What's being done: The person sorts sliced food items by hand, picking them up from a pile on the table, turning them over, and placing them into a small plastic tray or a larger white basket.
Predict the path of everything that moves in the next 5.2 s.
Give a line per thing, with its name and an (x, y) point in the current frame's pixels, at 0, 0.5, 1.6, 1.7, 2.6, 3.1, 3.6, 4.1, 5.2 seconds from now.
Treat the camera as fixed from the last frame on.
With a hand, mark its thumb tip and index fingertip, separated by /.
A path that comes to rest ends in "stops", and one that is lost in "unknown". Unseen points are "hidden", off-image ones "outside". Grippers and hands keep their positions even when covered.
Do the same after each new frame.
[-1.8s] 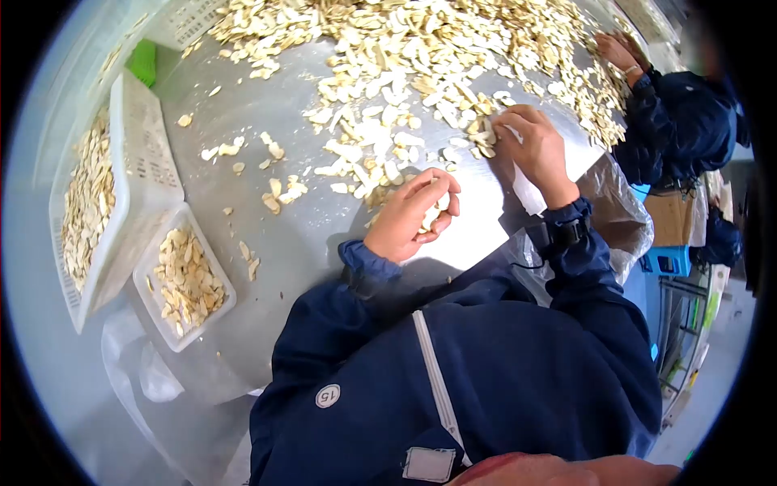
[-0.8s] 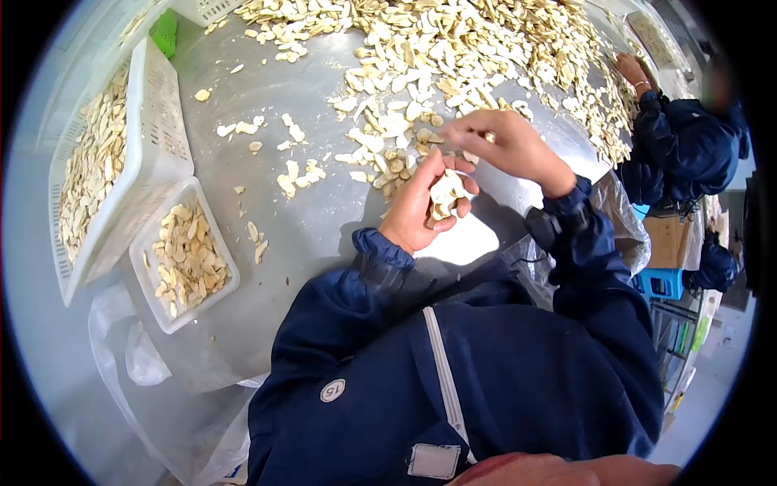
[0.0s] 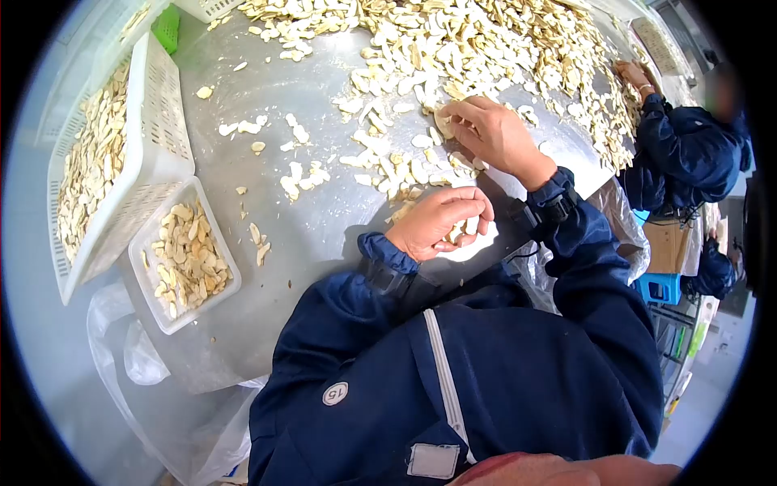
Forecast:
handful of pale slices: (463, 227) (466, 232) (466, 235) (469, 233) (467, 250) stops
yellowish dried slice: hidden hidden hidden hidden hidden hidden (513, 110) (511, 113) (497, 126)
left hand: (481, 204)/(487, 218) (485, 210)/(489, 224) (483, 232)/(494, 233) (487, 219)/(495, 230) (487, 237)/(493, 248) (492, 225)/(492, 241) stops
right hand: (454, 130)/(446, 114) (459, 131)/(449, 110) (475, 142)/(470, 129) (476, 134)/(472, 123) (493, 189)/(482, 172) (515, 136)/(510, 127) (523, 110)/(523, 102) (520, 119)/(520, 114) (501, 133)/(504, 124)

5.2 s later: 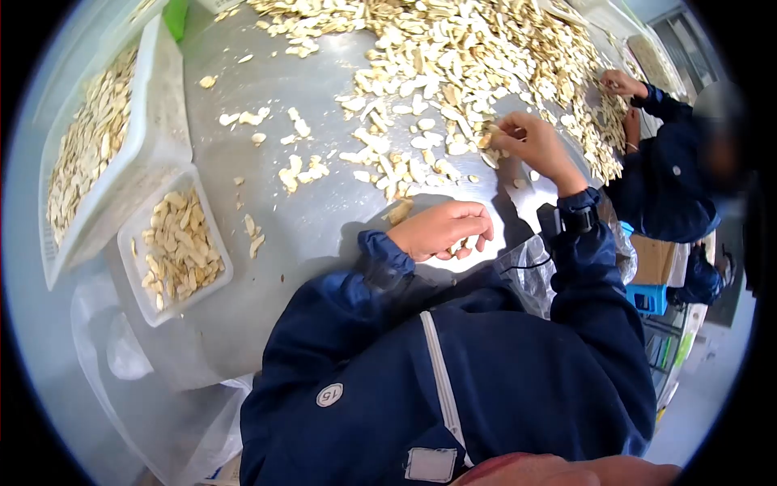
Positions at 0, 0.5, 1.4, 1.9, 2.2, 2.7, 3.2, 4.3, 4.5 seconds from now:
handful of pale slices: (463, 244) (464, 251) (466, 263) (466, 258) (467, 239) (464, 227) stops
yellowish dried slice: (493, 131) (172, 218) hidden hidden hidden hidden hidden hidden hidden
left hand: (487, 226)/(488, 240) (480, 245)/(487, 250) (490, 246)/(488, 261) (490, 242)/(487, 257) (487, 217)/(489, 235) (482, 203)/(486, 221) (481, 201)/(485, 220) (483, 205)/(487, 221) (481, 209)/(486, 221)
right hand: (497, 139)/(500, 130) (251, 172)/(228, 138) (528, 168)/(525, 152) (479, 162)/(475, 141) (543, 168)/(540, 155) (477, 91)/(476, 70) (494, 110)/(493, 102) (480, 127)/(485, 115) (469, 126)/(470, 115)

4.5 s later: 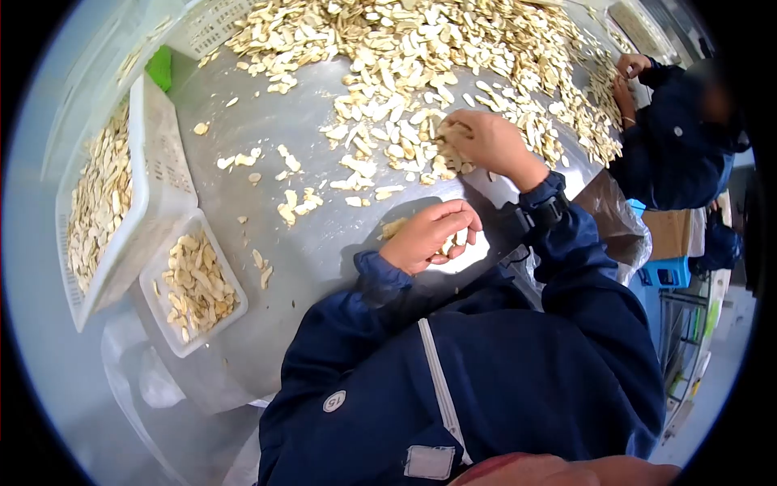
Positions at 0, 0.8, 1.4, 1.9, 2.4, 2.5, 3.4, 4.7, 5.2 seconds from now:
handful of pale slices: (452, 242) (455, 247) (457, 252) (455, 248) (455, 243) (448, 227) (454, 243) (448, 236) (444, 225)
thin pale slice: hidden hidden hidden hidden (485, 137) (483, 173) hidden hidden hidden
left hand: (469, 218)/(476, 230) (475, 236)/(479, 242) (476, 230)/(480, 244) (473, 226)/(478, 240) (468, 214)/(477, 232) (450, 188)/(473, 211) (468, 216)/(473, 233) (457, 207)/(462, 220) (451, 199)/(457, 203)
right hand: (450, 136)/(451, 123) (325, 175)/(295, 157) (483, 139)/(465, 125) (471, 128)/(465, 121) (493, 134)/(478, 128) (489, 165)/(471, 161) (428, 141)/(420, 130) (429, 189)/(412, 169) (548, 154)/(541, 137)

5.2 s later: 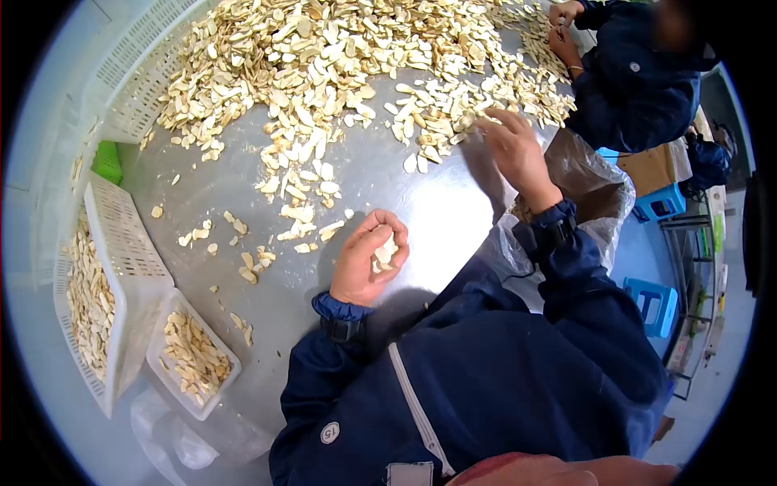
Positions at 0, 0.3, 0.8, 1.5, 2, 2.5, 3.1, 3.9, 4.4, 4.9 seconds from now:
handful of pale slices: (385, 253) (384, 254) (385, 254) (378, 241) (378, 238) (384, 242) (391, 254) (389, 254) (393, 254) (399, 246)
loose batch of pale slices: (455, 107) (475, 108) (505, 107) (514, 111) (488, 129) (533, 193) hidden hidden hidden hidden
yellowish dried slice: hidden hidden hidden hidden hidden hidden hidden hidden (287, 130) (249, 210)
left hand: (386, 225)/(393, 227) (385, 228)/(395, 230) (387, 226)/(395, 229) (362, 209)/(386, 214) (330, 203)/(398, 199) (368, 210)/(398, 220) (390, 227)/(409, 233) (389, 225)/(403, 226) (395, 227)/(408, 231) (399, 223)/(413, 225)
right hand: (488, 139)/(474, 124) (426, 152)/(417, 124) (435, 117)/(415, 107) (397, 158)/(384, 139) (468, 140)/(464, 112) (536, 153)/(534, 136) (343, 125)/(324, 100) (350, 95)/(345, 72) (292, 137)/(296, 126) (250, 210)/(254, 198)

